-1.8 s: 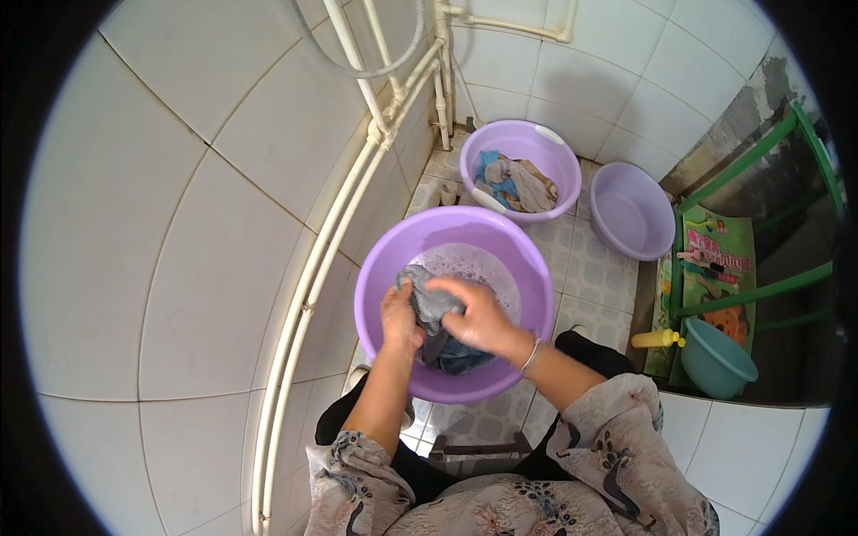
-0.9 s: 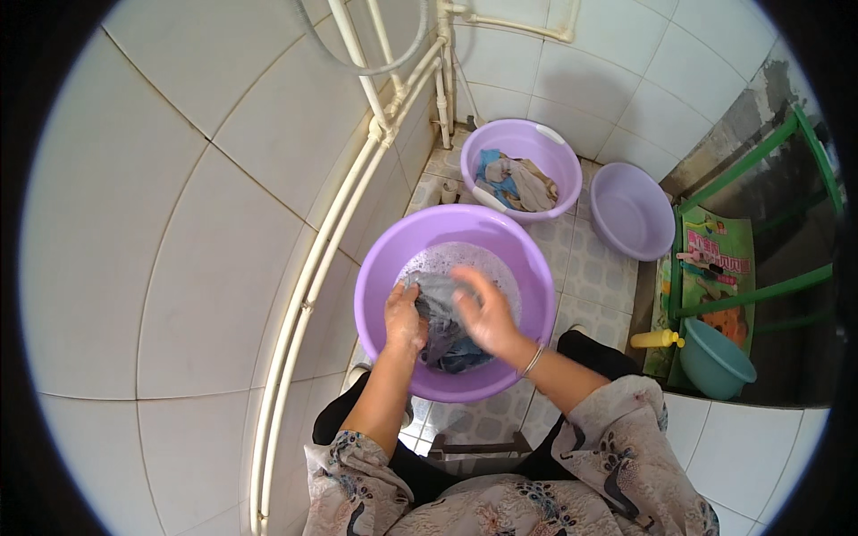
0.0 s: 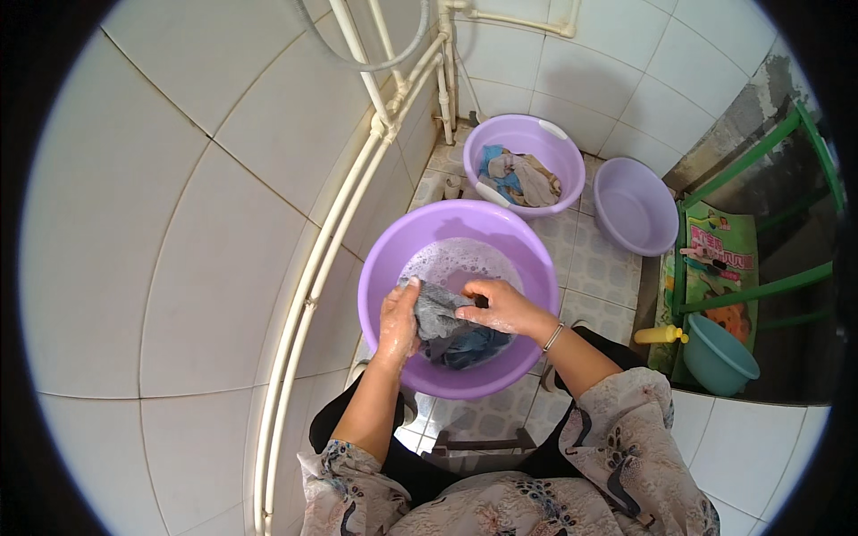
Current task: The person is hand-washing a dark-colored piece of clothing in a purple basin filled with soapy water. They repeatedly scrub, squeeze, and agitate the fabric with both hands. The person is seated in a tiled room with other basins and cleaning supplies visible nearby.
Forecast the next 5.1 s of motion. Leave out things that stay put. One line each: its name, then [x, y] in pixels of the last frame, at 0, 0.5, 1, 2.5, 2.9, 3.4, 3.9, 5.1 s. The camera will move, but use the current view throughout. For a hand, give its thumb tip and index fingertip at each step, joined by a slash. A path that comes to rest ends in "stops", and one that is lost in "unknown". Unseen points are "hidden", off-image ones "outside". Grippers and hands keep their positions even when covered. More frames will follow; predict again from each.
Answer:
gray garment: [437, 311] [434, 293] [463, 327] [477, 338] [427, 313] [431, 302] [472, 327] [442, 322]
left hand: [413, 277]/[429, 285] [398, 266]/[425, 266] [434, 281]/[454, 288] [460, 293]/[478, 299] [397, 290]/[413, 280] [426, 292]/[437, 301] [445, 289]/[462, 290] [425, 286]/[434, 285]
right hand: [460, 313]/[467, 299] [469, 276]/[466, 264] [446, 294]/[458, 302] [456, 275]/[464, 281] [463, 306]/[458, 300] [433, 334]/[440, 327] [462, 288]/[464, 285] [443, 308]/[446, 304]

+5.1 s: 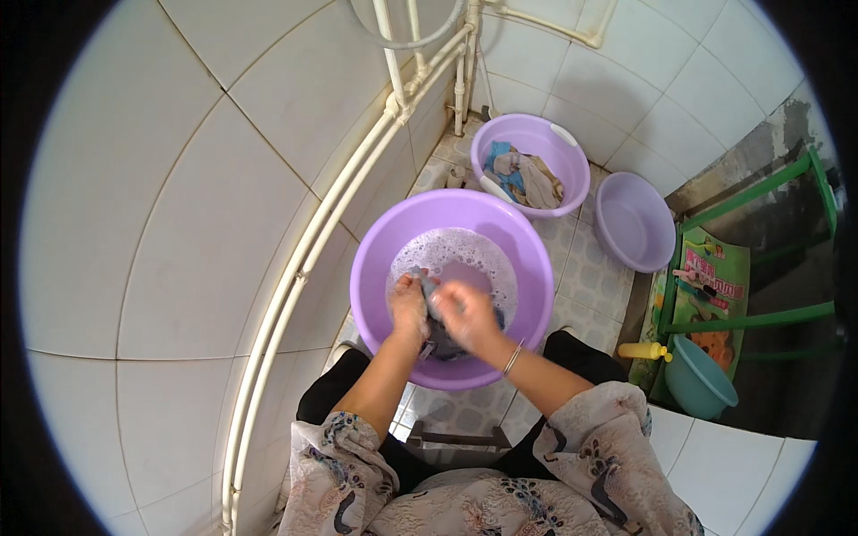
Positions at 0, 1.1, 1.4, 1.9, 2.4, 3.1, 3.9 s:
gray garment: [434, 311] [447, 305] [452, 351] [459, 322] [438, 297] [459, 309] [453, 322]
left hand: [420, 273]/[429, 272] [395, 258]/[426, 259] [423, 276]/[443, 283] [455, 289]/[460, 293] [403, 267]/[411, 266] [440, 266]/[459, 277] [435, 270]/[459, 275]
right hand: [438, 297]/[441, 292] [481, 301]/[467, 261] [435, 297]/[444, 301] [454, 268]/[459, 272] [463, 289]/[465, 278] [459, 276]/[467, 274] [442, 287]/[453, 290]

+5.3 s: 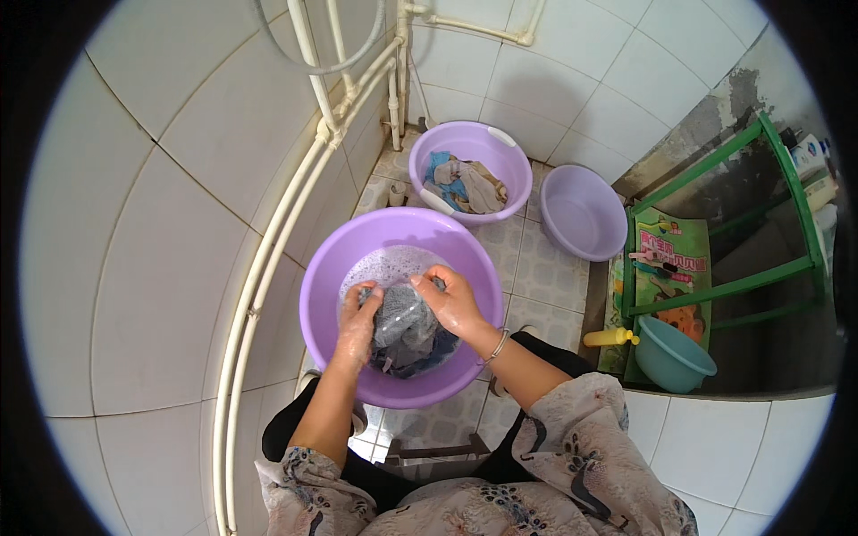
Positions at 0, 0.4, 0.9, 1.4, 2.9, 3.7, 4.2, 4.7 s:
gray garment: [401, 318] [409, 322] [385, 318] [411, 342] [377, 312] [378, 314] [382, 310] [371, 301]
left hand: [377, 293]/[376, 283] [379, 336]/[374, 318] [369, 301]/[379, 300] [387, 301]/[402, 303] [366, 301]/[383, 296] [363, 289]/[376, 288] [369, 289]/[391, 295] [330, 279]/[341, 274]
right hand: [413, 283]/[419, 289] [422, 275]/[424, 280] [374, 339]/[380, 332] [390, 296]/[402, 302] [375, 328]/[380, 327] [381, 316]/[388, 310] [377, 331]/[382, 319] [416, 294]/[411, 278]

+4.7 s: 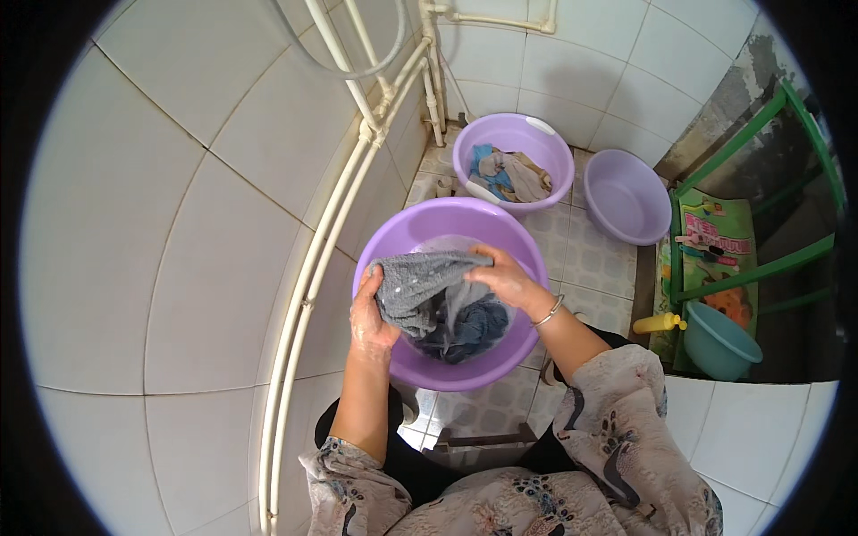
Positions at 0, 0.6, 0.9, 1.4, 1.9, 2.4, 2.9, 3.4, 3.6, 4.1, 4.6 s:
gray garment: [421, 285] [425, 303] [451, 301] [435, 307] [471, 337] [483, 318] [447, 327] [423, 305] [465, 305] [454, 298] [436, 302]
left hand: [381, 266]/[391, 261] [416, 276]/[438, 277] [429, 302]/[436, 302] [416, 282]/[423, 276] [440, 275]/[454, 281] [477, 276]/[482, 285] [431, 323]/[434, 314] [421, 281]/[436, 277] [434, 270]/[455, 268] [404, 266]/[424, 254] [419, 277]/[430, 273]
right hand: [464, 278]/[459, 263] [425, 311]/[438, 303] [457, 262]/[458, 255] [447, 317]/[447, 302] [443, 289]/[450, 291] [466, 270]/[477, 268] [472, 332]/[475, 318] [446, 307]/[444, 296] [459, 289]/[470, 278] [491, 270]/[472, 256] [430, 302]/[440, 290]

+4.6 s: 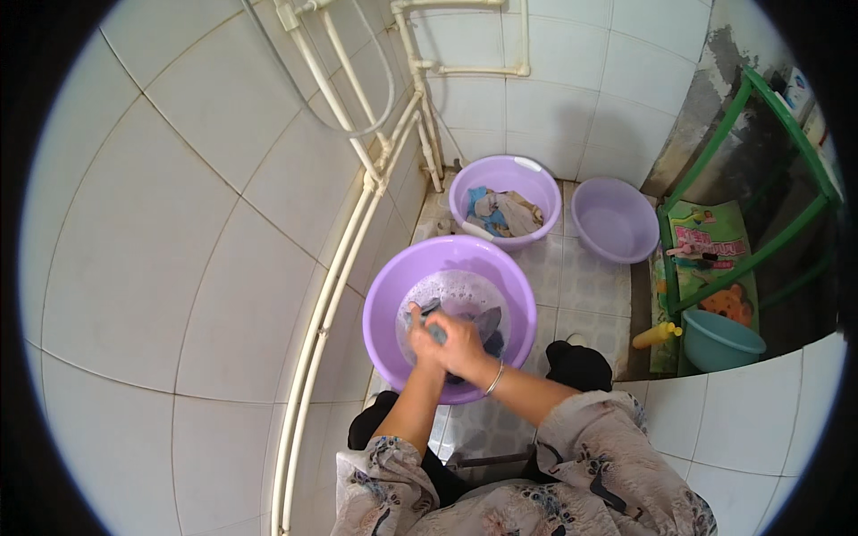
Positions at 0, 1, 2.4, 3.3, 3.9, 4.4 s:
gray garment: [434, 326] [454, 319] [448, 320] [448, 308] [452, 313] [434, 299]
left hand: [419, 305]/[430, 303] [457, 323]/[456, 315] [433, 296]/[443, 301] [418, 285]/[424, 292] [429, 330]/[427, 315] [411, 282]/[432, 279]
right hand: [428, 323]/[436, 313] [453, 280]/[456, 283] [445, 297]/[453, 303] [471, 263]/[475, 276] [478, 311]/[474, 301] [430, 306]/[439, 298]

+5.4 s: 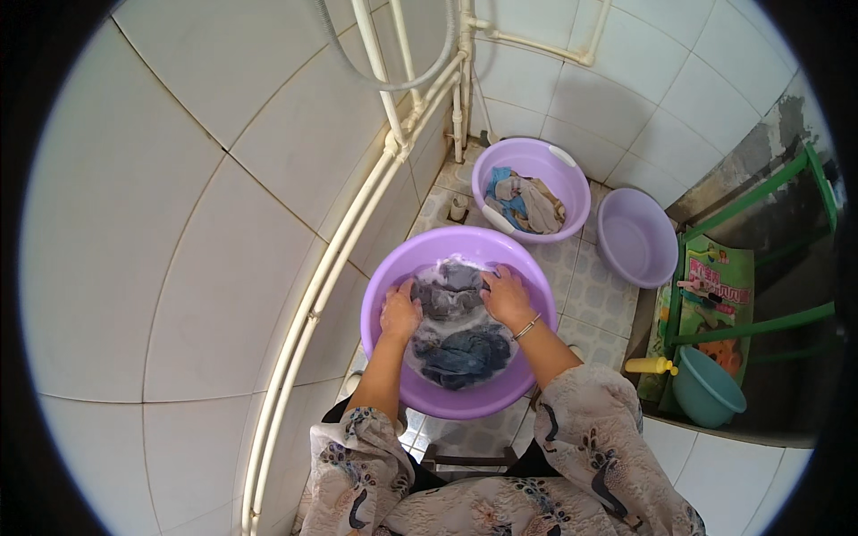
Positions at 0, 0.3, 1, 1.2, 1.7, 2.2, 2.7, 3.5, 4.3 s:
gray garment: [450, 293] [454, 304] [450, 302] [453, 307] [451, 314] [452, 310] [441, 294] [443, 302] [457, 316]
left hand: [422, 302]/[419, 284] [425, 321]/[426, 307] [436, 316]/[427, 292] [422, 303]/[414, 295] [438, 282]/[449, 286] [427, 317]/[421, 297] [423, 280]/[435, 273] [428, 294]/[424, 293] [439, 287]/[443, 291]
right hand: [483, 292]/[481, 278] [481, 319]/[481, 312] [472, 314]/[474, 288] [483, 303]/[482, 288] [460, 292]/[465, 285] [481, 306]/[478, 289] [435, 310]/[447, 299] [464, 294]/[461, 282] [463, 277]/[471, 275]

